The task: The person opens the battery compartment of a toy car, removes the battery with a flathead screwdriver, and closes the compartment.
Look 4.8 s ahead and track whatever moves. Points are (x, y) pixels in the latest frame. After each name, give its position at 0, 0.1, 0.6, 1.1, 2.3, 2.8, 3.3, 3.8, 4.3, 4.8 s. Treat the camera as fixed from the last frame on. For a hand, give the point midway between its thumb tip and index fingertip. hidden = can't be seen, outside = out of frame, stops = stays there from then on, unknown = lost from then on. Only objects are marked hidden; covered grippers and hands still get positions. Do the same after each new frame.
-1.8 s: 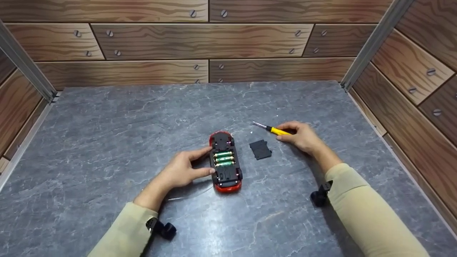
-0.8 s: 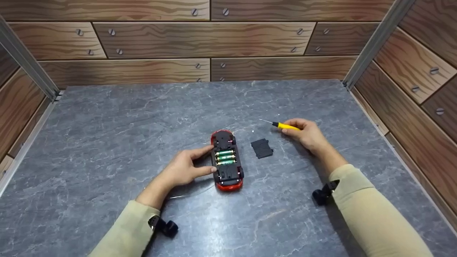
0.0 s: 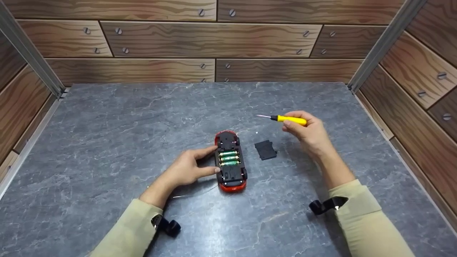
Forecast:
yellow-handled screwdriver: (283, 119) (279, 119) (267, 124) (261, 129) (257, 138) (255, 138) (256, 139) (262, 141) stops
right hand: (288, 123) (287, 124) (278, 128) (270, 129) (262, 137) (260, 138) (262, 139) (271, 139) stops

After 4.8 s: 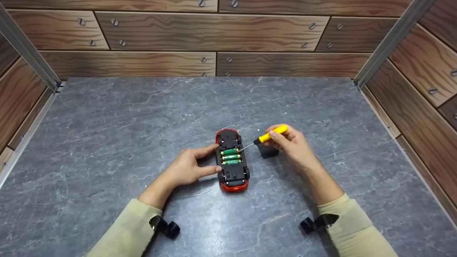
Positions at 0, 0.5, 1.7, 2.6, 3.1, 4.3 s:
right hand: (274, 136) (273, 137) (265, 142) (274, 141) (276, 140) (278, 138)

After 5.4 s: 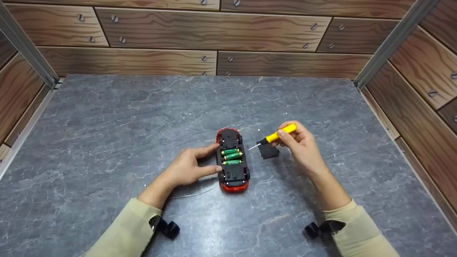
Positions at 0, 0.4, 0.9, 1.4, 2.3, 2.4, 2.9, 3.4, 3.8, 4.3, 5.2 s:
yellow-handled screwdriver: (273, 137) (267, 144) (264, 146) (261, 147) (266, 146) (267, 146) (267, 145) (267, 145) (268, 145) (268, 146) (283, 138)
right hand: (283, 136) (275, 143) (272, 145) (269, 147) (275, 144) (276, 144) (277, 144) (278, 143) (278, 143) (279, 144) (295, 139)

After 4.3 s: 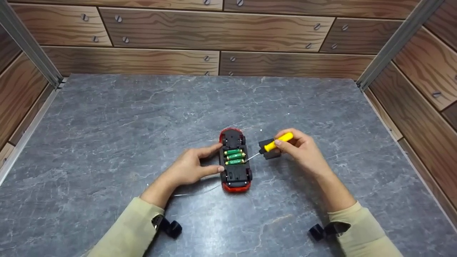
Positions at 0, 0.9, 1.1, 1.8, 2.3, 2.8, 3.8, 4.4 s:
yellow-handled screwdriver: (271, 146) (286, 138) (292, 131) (294, 124) (292, 127) (288, 129) stops
right hand: (281, 145) (297, 139) (302, 133) (303, 126) (301, 129) (298, 133) (297, 132) (293, 127)

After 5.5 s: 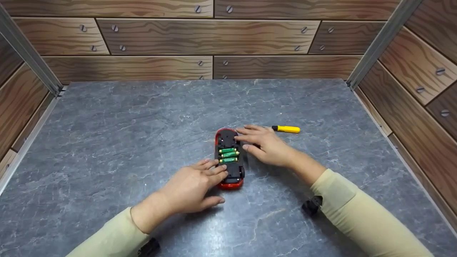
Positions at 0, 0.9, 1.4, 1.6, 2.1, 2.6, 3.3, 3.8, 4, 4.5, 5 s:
left hand: (233, 188) (219, 173) (219, 168) (218, 167) (218, 162) stops
right hand: (245, 145) (257, 159) (258, 168) (257, 169) (257, 166) (246, 154) (240, 154) (237, 156) stops

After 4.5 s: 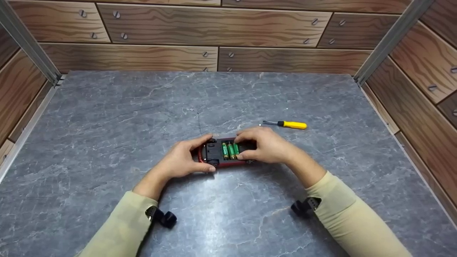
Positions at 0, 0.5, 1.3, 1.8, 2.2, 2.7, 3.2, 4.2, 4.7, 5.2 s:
green AA battery: (236, 148) (236, 148) (236, 150) (240, 146) (262, 136) (284, 135) (286, 139) stops
right hand: (243, 152) (242, 152) (242, 154) (247, 151) (268, 141) (287, 140) (290, 143) (289, 144) (288, 144) (289, 138)

